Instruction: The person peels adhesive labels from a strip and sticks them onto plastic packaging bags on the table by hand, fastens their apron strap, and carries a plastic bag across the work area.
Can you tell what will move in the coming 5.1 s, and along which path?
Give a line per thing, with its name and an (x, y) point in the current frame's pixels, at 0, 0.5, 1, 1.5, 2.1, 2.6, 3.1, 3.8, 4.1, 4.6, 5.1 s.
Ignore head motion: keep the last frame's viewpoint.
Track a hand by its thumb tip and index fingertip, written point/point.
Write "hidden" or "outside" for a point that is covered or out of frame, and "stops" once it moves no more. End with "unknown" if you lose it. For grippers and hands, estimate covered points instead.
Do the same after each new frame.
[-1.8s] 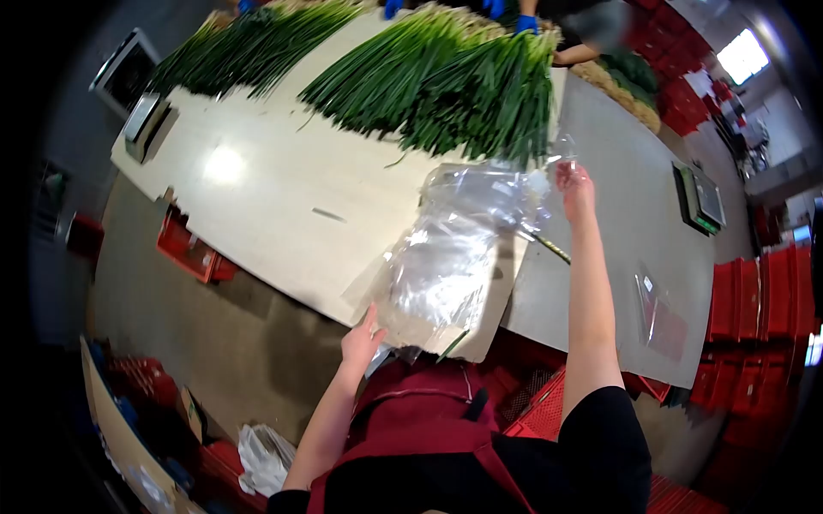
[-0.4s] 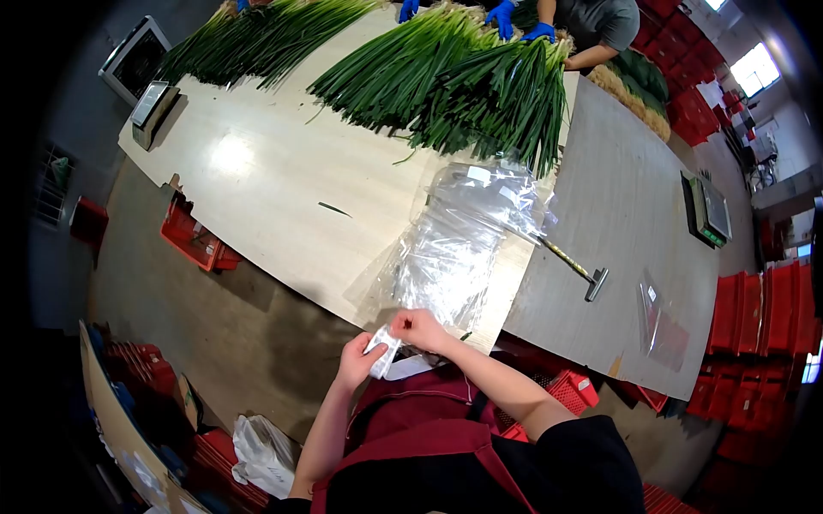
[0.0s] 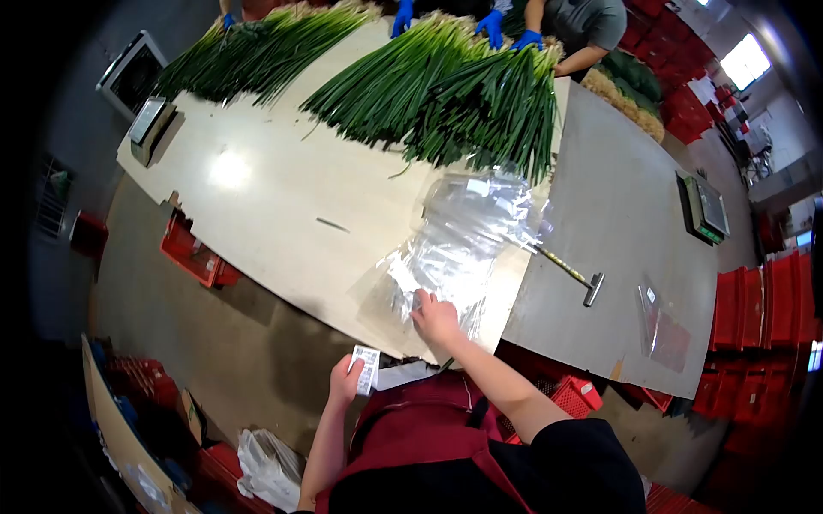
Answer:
white label strip: (366, 370) (369, 368) (375, 365) (378, 372) (381, 373) (384, 373) (387, 371) (401, 365) (403, 360) (400, 359) (390, 366)
clear plastic bag: (440, 270) (440, 270) (440, 270) (440, 270) (440, 270) (440, 270) (441, 277) (444, 281) (431, 290) (427, 294) (415, 288)
left hand: (361, 361)/(364, 365) (367, 359)/(368, 364) (372, 355)/(375, 356) (375, 364)/(378, 368) (379, 367)/(382, 368) (382, 366)/(385, 369) (384, 362)/(386, 366) (399, 338)/(403, 335) (402, 332)/(405, 335) (397, 333)/(400, 337) (384, 345)/(387, 342)
right hand: (415, 313)/(421, 293) (407, 345)/(411, 331) (410, 337)/(414, 332) (408, 341)/(414, 333) (410, 336)/(415, 333) (411, 336)/(416, 333) (408, 334)/(413, 331) (418, 335)/(421, 331) (418, 338)/(420, 329) (424, 315)/(425, 317) (489, 251)/(484, 257)

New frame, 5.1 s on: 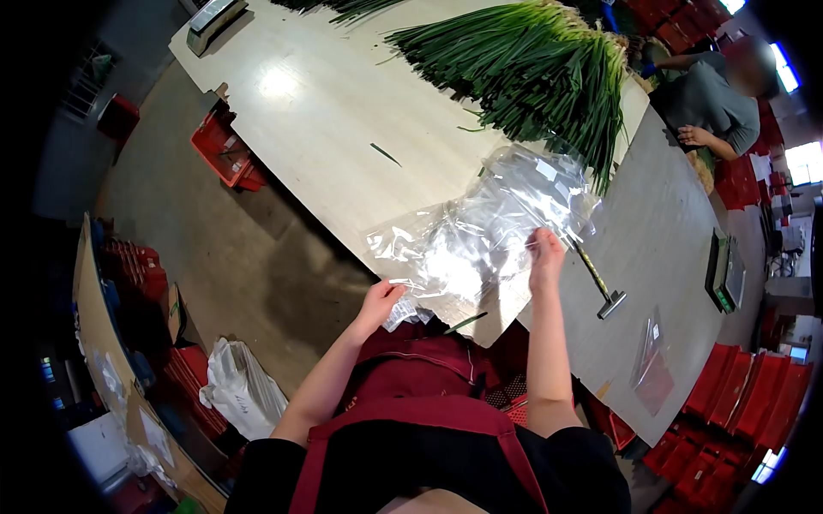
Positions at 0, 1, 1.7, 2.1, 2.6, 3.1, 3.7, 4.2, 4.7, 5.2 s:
white label strip: (404, 312) (419, 313) (419, 303) (419, 307) (409, 305) (408, 316) (389, 320) (429, 315) (425, 308) (436, 298)
clear plastic bag: (457, 242) (546, 191) (546, 191) (546, 191) (546, 191) hidden hidden hidden hidden hidden
clear plastic bag: hidden (458, 253) (446, 241) (461, 246) (472, 241) (566, 179) (568, 202) (603, 256) stops
left hand: (405, 288)/(408, 287) (428, 290)/(419, 299) (413, 277)/(415, 292) (407, 271)/(412, 286) (397, 278)/(399, 296) (404, 283)/(404, 301) (382, 320)/(385, 304) (429, 309)/(433, 288) (425, 302)/(425, 287) (438, 298)/(431, 293)
right hand: (542, 229)/(535, 234) (474, 277)/(479, 263) (465, 258)/(464, 258) (450, 293)/(457, 268) (539, 223)/(523, 229) (635, 183)/(624, 189) (640, 201)/(635, 202) (437, 310)/(444, 306) (443, 293)/(445, 289) (452, 283)/(458, 285)

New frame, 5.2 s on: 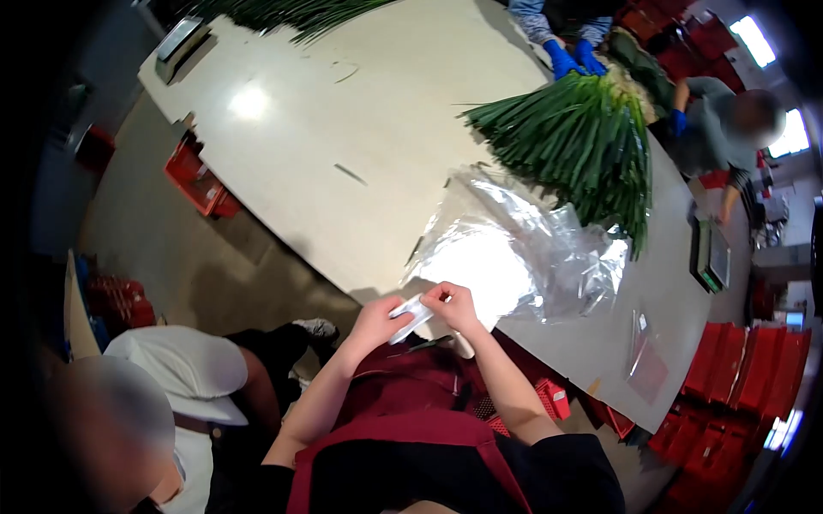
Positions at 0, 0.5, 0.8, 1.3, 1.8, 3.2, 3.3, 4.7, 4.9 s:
white label strip: (410, 316) (391, 319) (397, 322) (406, 324) (389, 319) (408, 283) (417, 283) (408, 307) (402, 407)
stack of clear plastic bags: (482, 261) (482, 261) (482, 261) (482, 261) (482, 261) (507, 261) (508, 261) (515, 173) (537, 304)
left hand: (412, 316)/(404, 312) (399, 311)/(392, 312) (402, 313)/(396, 312) (411, 316)/(406, 314) (390, 308)/(382, 315) (452, 235)/(433, 229) (465, 243)/(445, 240) outside/(525, 20) (599, 89)/(617, 142)
right hand: (425, 299)/(431, 301) (404, 318)/(404, 305) (408, 314)/(412, 308) (416, 315)/(419, 313) (472, 265)/(485, 263) (507, 313)/(528, 310) (508, 308)/(527, 304) (554, 358)/(641, 336) (617, 385)/(762, 375)

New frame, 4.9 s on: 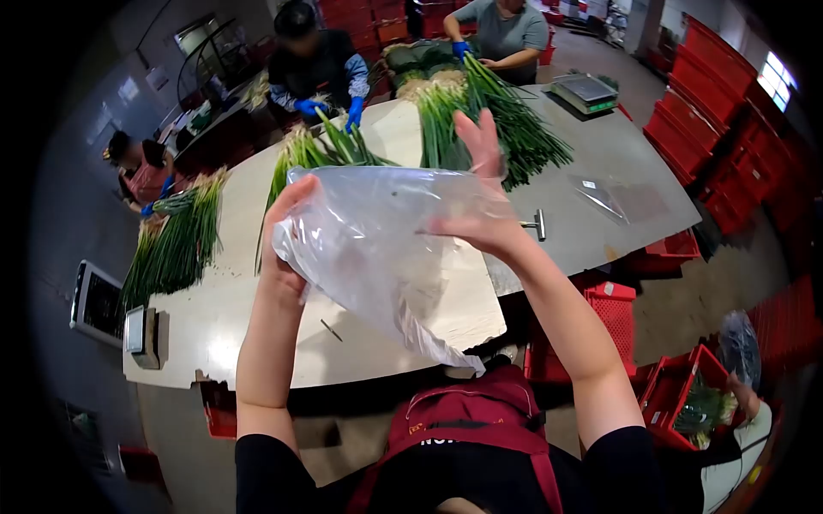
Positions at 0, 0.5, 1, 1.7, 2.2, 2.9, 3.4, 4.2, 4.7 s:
white label strip: (373, 306) (441, 314) (508, 292) (536, 311) (569, 296) (594, 276) (668, 279) (541, 347) (477, 318)
stack of clear plastic bags: (386, 231) (516, 173) (665, 238) (705, 228) (777, 277) (748, 368) (784, 371) (682, 199) (547, 141)
left hand: (305, 178)/(320, 179) (360, 132)/(451, 130) (524, 191)/(531, 187) (568, 296)/(551, 260) (600, 274)/(590, 281) (689, 188)/(650, 171) (731, 204)/(692, 197) (565, 345)/(580, 294) (499, 298)/(493, 278)
right hand: (423, 211)/(482, 114) (536, 151)/(525, 129) (771, 132)/(762, 120) unknown

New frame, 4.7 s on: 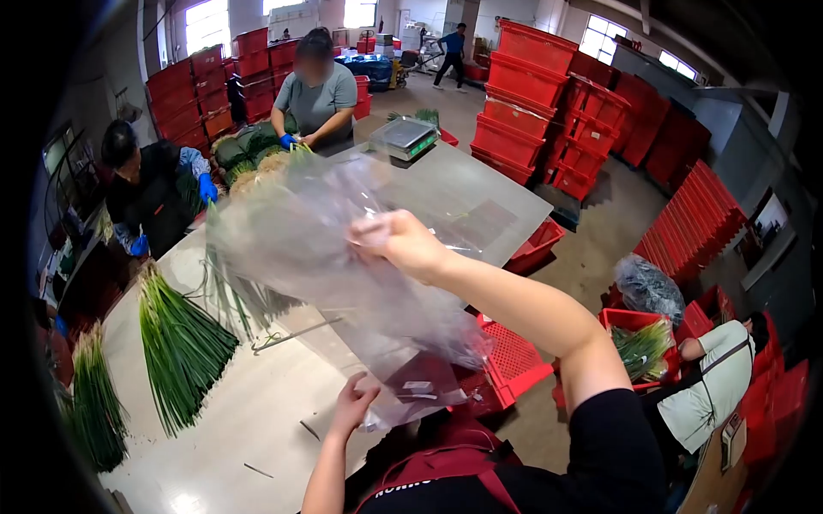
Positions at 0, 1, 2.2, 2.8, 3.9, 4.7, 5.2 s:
white label strip: (373, 419) (408, 304) (368, 266) (413, 294) (451, 414) (512, 503) outside
stack of clear plastic bags: (347, 270) (450, 141) (425, 202) (447, 226) (461, 241) stops
left hand: (382, 394)/(368, 376) (403, 277)/(390, 271) (373, 240)/(358, 229) (394, 274)/(387, 275) (455, 433)/(454, 422) (508, 509)/(502, 510) outside
right hand: (360, 251)/(346, 240) (448, 135)/(446, 135) (450, 172)/(447, 171) (493, 207)/(509, 202) (456, 441)/(450, 404) outside/(514, 512) outside

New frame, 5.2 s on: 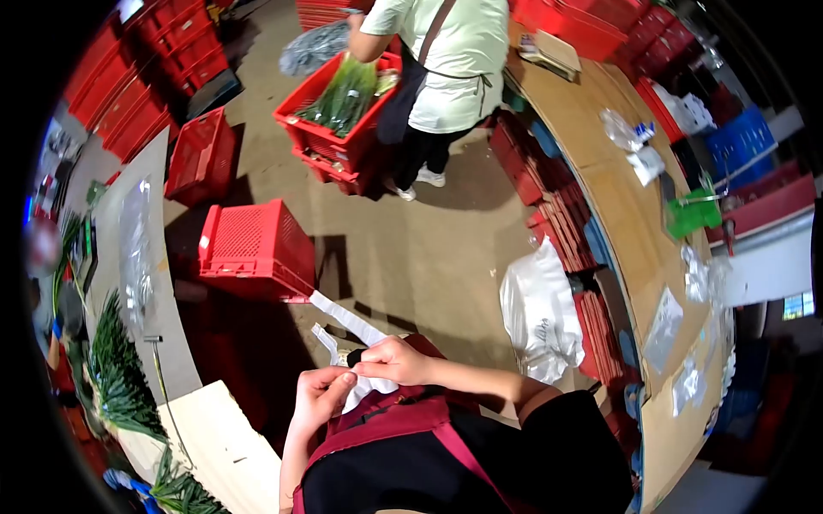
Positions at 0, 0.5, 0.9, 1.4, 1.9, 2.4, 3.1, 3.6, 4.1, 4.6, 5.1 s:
white label strip: (366, 366) (441, 335) (438, 362) (246, 387) (250, 412) (300, 424) (405, 445) (545, 469) (611, 463) (663, 420) (649, 432)
left hand: (352, 377)/(357, 381) (362, 361)/(365, 354) (456, 376)/(453, 371) (146, 370)/(173, 380) (152, 369)/(171, 384) (181, 386)/(205, 391) (381, 463)/(377, 456) (477, 456)/(484, 443) (594, 463)/(591, 459) (640, 392)/(646, 383) (632, 352)/(633, 348)
right hand: (359, 370)/(382, 371) (552, 261)/(550, 278) (474, 387)/(451, 359) (374, 427)/(368, 414) (327, 448)/(324, 431) (430, 429)/(431, 415) (401, 472)/(436, 438) (579, 498)/(615, 479) (602, 476)/(637, 473) (676, 437)/(683, 446) (640, 461)/(639, 472)

